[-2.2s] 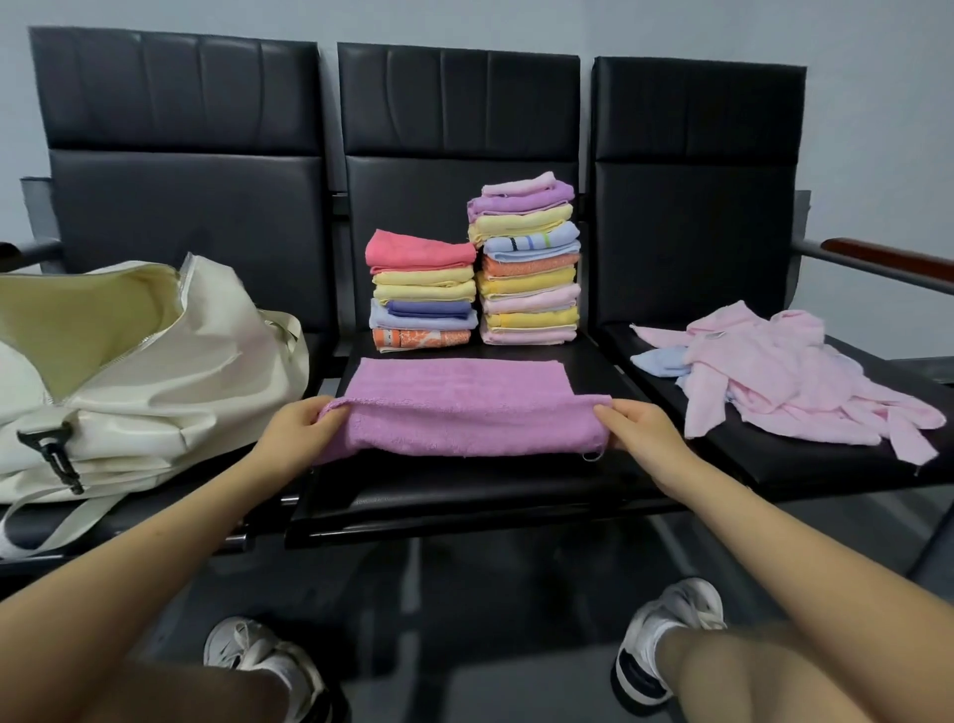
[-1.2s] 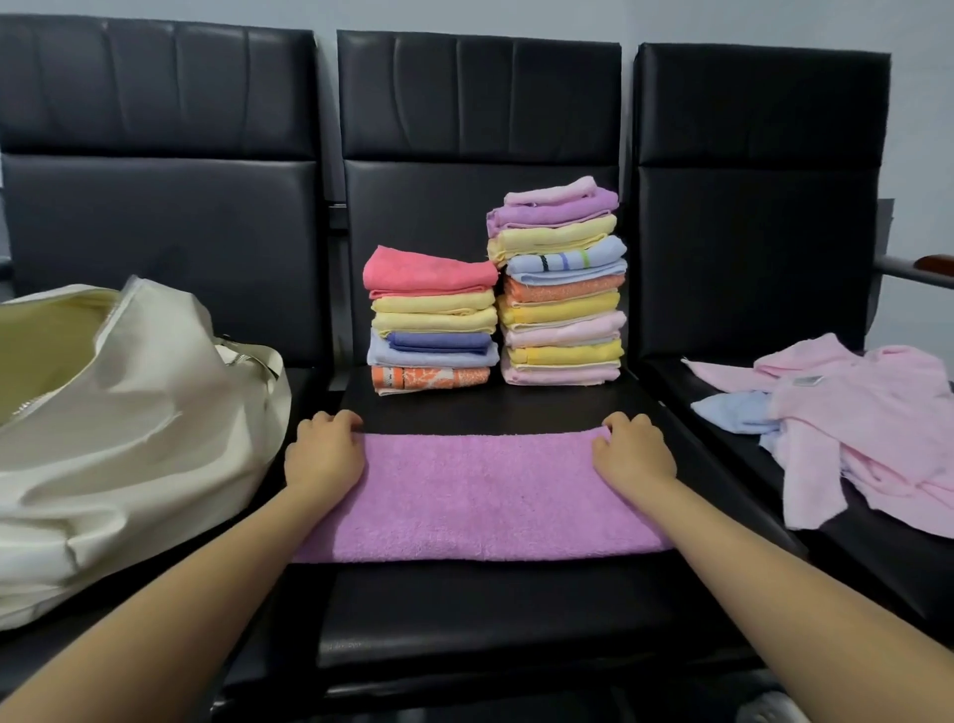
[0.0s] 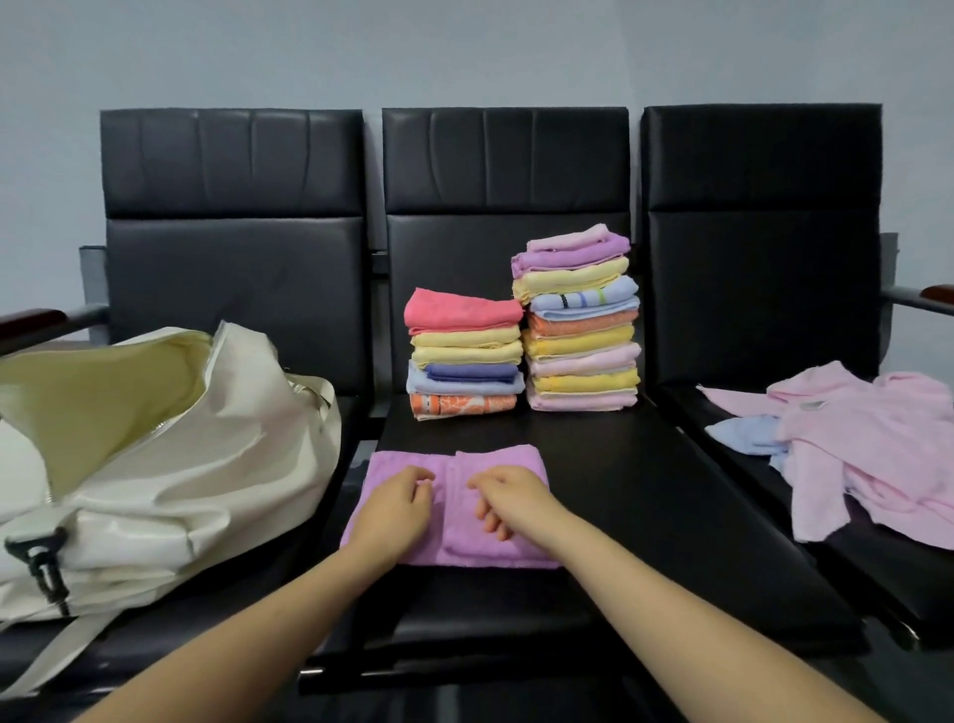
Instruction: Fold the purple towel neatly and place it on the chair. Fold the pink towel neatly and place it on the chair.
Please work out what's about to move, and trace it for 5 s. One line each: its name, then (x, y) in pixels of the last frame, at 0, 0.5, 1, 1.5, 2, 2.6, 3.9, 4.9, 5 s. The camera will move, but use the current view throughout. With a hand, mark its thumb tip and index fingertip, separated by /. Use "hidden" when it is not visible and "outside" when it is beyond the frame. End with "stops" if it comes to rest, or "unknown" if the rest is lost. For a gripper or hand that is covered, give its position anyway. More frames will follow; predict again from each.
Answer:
purple towel: (450, 507) (471, 507) (506, 516) (469, 509) (465, 503) (479, 449) (471, 296) (463, 298) (463, 298)
pink towel: (872, 440) (872, 440) (872, 440) (872, 440) (872, 440) (872, 440) hidden (853, 442) (854, 443)
left hand: (421, 480)/(430, 477) (469, 491)/(461, 460) (462, 445)/(487, 468) (436, 483)/(439, 477) (445, 469)/(462, 512) (479, 439)/(479, 433) (444, 310)/(420, 278) (791, 455)/(783, 460) (791, 455)/(785, 463)
right hand: (479, 482)/(464, 503) (515, 509)/(544, 509) (527, 442)/(531, 458) (493, 517)/(529, 497) (479, 497)/(469, 480) (518, 465)/(499, 474) (501, 306)/(503, 296) (888, 444)/(925, 446) (899, 432)/(909, 449)

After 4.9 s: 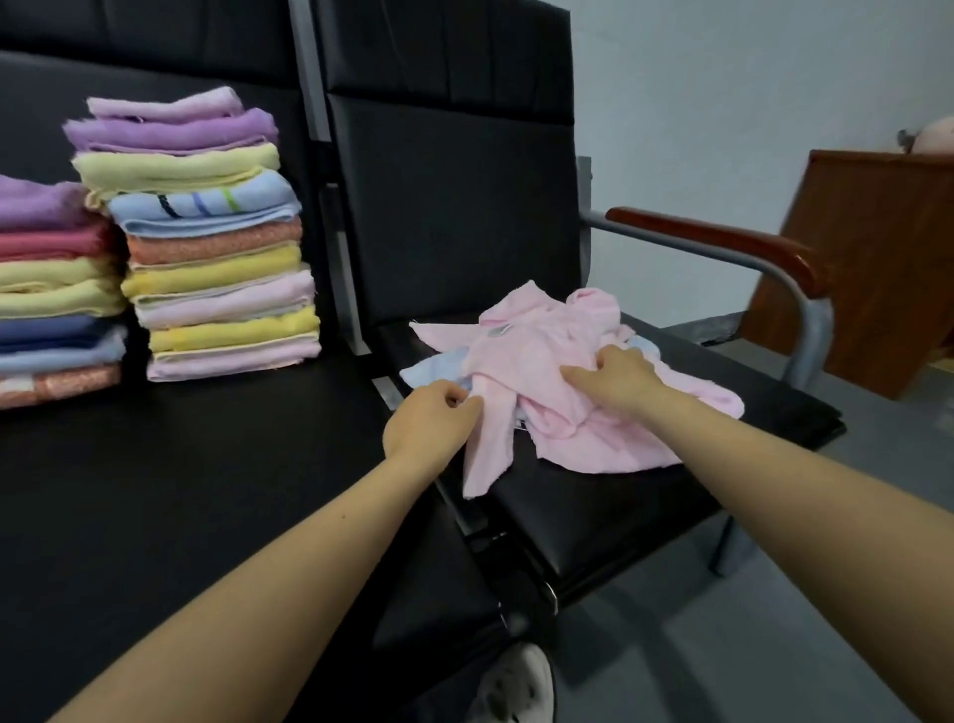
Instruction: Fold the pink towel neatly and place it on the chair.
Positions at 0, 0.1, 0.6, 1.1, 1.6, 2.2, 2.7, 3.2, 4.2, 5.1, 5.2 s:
pink towel: (540, 365) (539, 366) (609, 288) outside outside outside outside outside outside outside outside
left hand: (471, 392)/(468, 399) (470, 392)/(468, 403) (429, 340)/(440, 346) unknown
right hand: (561, 363)/(595, 360) (569, 350)/(580, 366) (627, 126)/(612, 133) unknown

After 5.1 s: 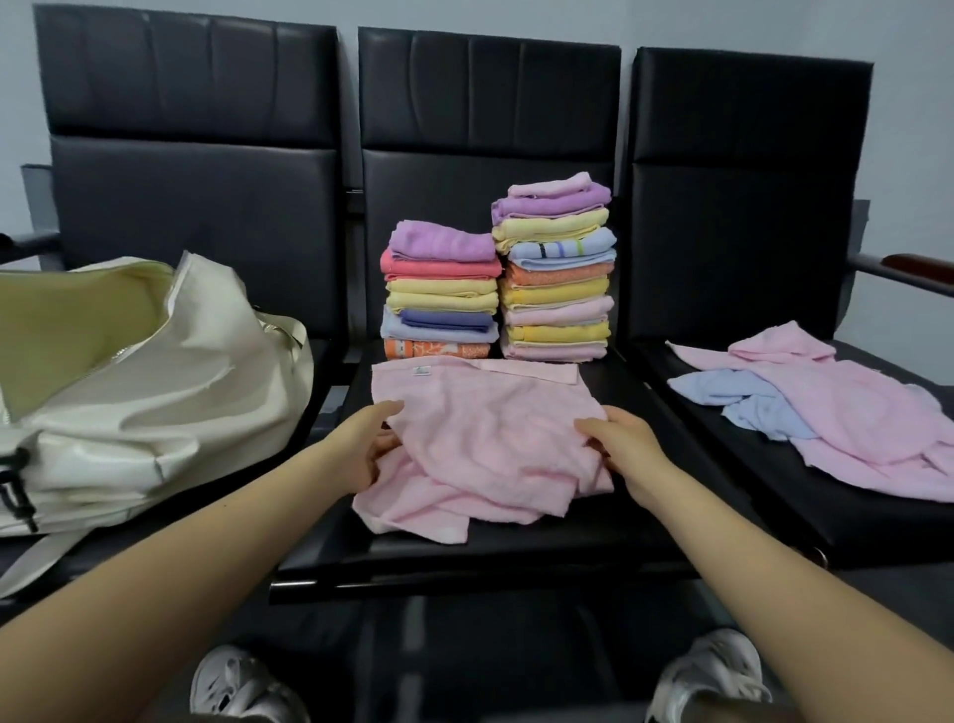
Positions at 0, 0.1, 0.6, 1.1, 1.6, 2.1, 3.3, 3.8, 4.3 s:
pink towel: (480, 444) (484, 443) (483, 426) (481, 448) (479, 446) (520, 442) (512, 452) (500, 456) (488, 452)
left hand: (413, 406)/(416, 423) (439, 416)/(438, 436) (366, 334)/(378, 342) (414, 409)/(413, 432) (433, 400)/(436, 407) (355, 369)/(354, 357) (442, 408)/(438, 413) (441, 411)/(445, 412) (350, 402)/(327, 387)
right hand: (577, 423)/(573, 425) (565, 424)/(561, 430) (605, 359)/(594, 362) (565, 429)/(576, 453) (562, 414)/(555, 412) (644, 389)/(630, 383) (595, 442)/(589, 440) (578, 460)/(579, 465) (610, 427)/(619, 412)

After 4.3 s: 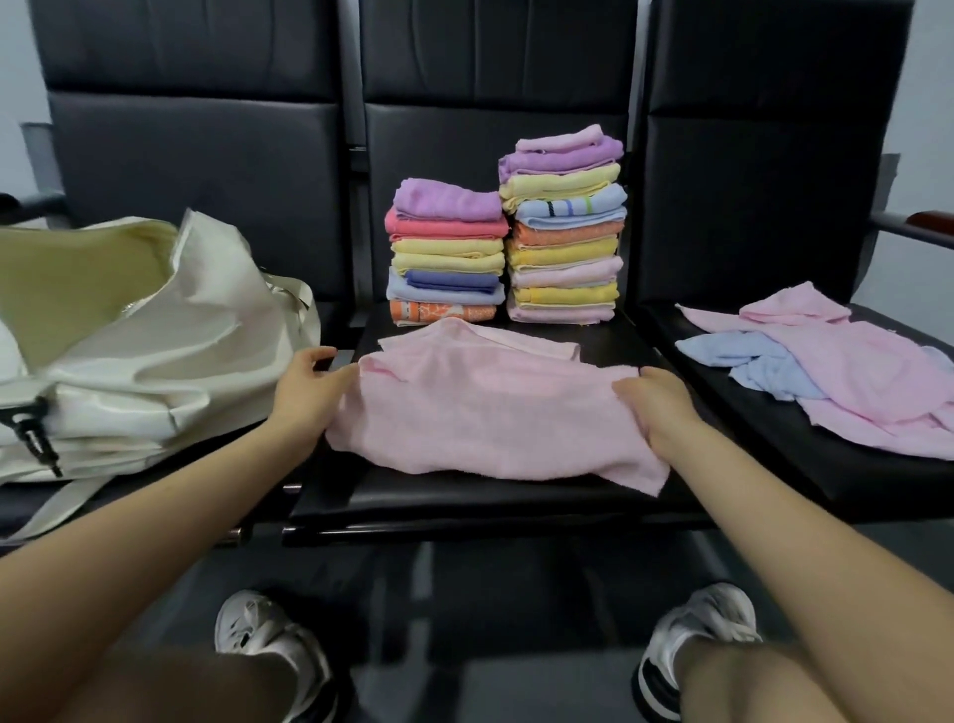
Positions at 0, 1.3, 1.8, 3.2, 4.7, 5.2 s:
pink towel: (492, 410) (493, 402) (490, 387) (503, 401) (502, 423) (512, 322)
left hand: (355, 359)/(332, 345) (436, 375)/(411, 396) (440, 345)/(438, 371) (395, 293)/(408, 303) (402, 353)/(397, 355) (363, 194)/(381, 201)
right hand: (615, 386)/(624, 372) (574, 399)/(551, 394) (542, 376)/(539, 387) (604, 335)/(612, 349) (608, 376)/(613, 377) (668, 222)/(650, 230)

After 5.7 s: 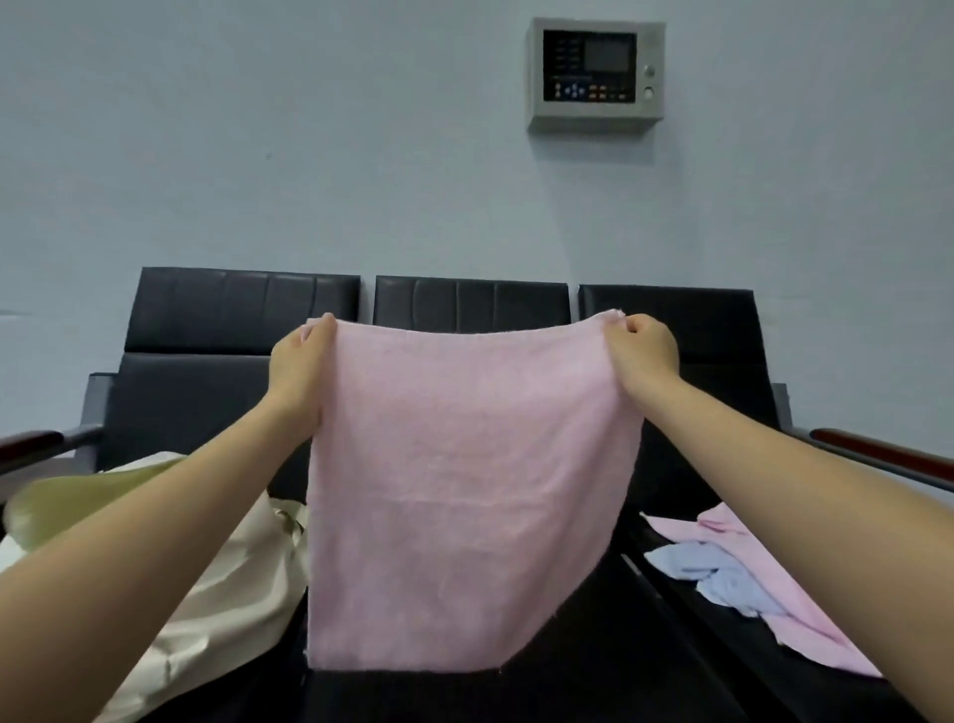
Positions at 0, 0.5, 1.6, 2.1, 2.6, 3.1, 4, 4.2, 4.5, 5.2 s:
pink towel: (462, 492) (486, 623) (488, 667) (483, 651) (482, 636) (478, 623) (490, 647) (494, 670) (490, 649) (494, 638)
left hand: (330, 319)/(334, 340) (383, 448)/(375, 469) (446, 594)/(457, 594) outside (460, 715)/(453, 715) (408, 634)/(391, 636) (382, 629)/(379, 646) (369, 637)/(377, 657) (370, 590)/(363, 614) (407, 576)/(404, 556)
right hand: (622, 313)/(617, 347) (603, 449)/(602, 463) (544, 585)/(539, 567) outside (490, 719)/(489, 698) (593, 639)/(576, 641) (625, 636)/(615, 643) (623, 630)/(614, 638) (593, 580)/(583, 590) (582, 587)/(608, 577)

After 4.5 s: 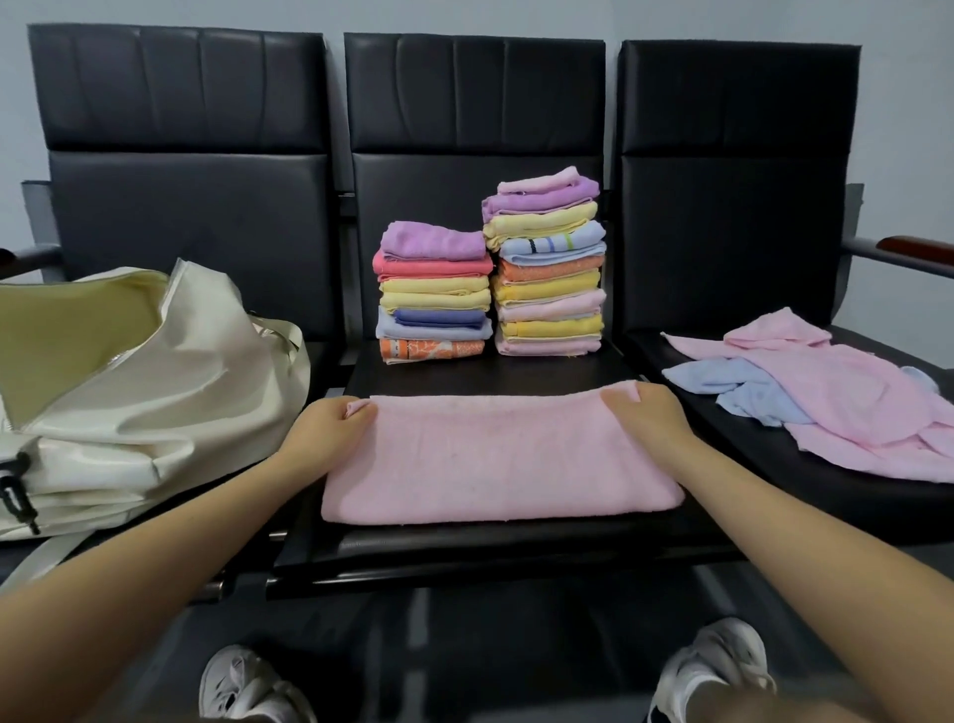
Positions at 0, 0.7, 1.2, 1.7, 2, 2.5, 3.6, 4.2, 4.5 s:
pink towel: (496, 456) (502, 446) (489, 440) (445, 440) (453, 441) (458, 441) (417, 438) (451, 422) (477, 393)
left hand: (366, 402)/(361, 425) (408, 391)/(404, 373) (461, 458)/(458, 435) (404, 422)/(421, 417) (427, 405)/(432, 409) (453, 431)/(451, 408) (383, 420)/(375, 446) (425, 395)/(438, 421) (441, 355)/(469, 364)
right hand: (611, 392)/(599, 403) (596, 401)/(625, 392) (602, 420)/(613, 428) (466, 411)/(457, 415) (508, 416)/(497, 403) (497, 434)/(522, 439) (413, 439)/(446, 450) (458, 412)/(455, 400) (526, 368)/(501, 375)

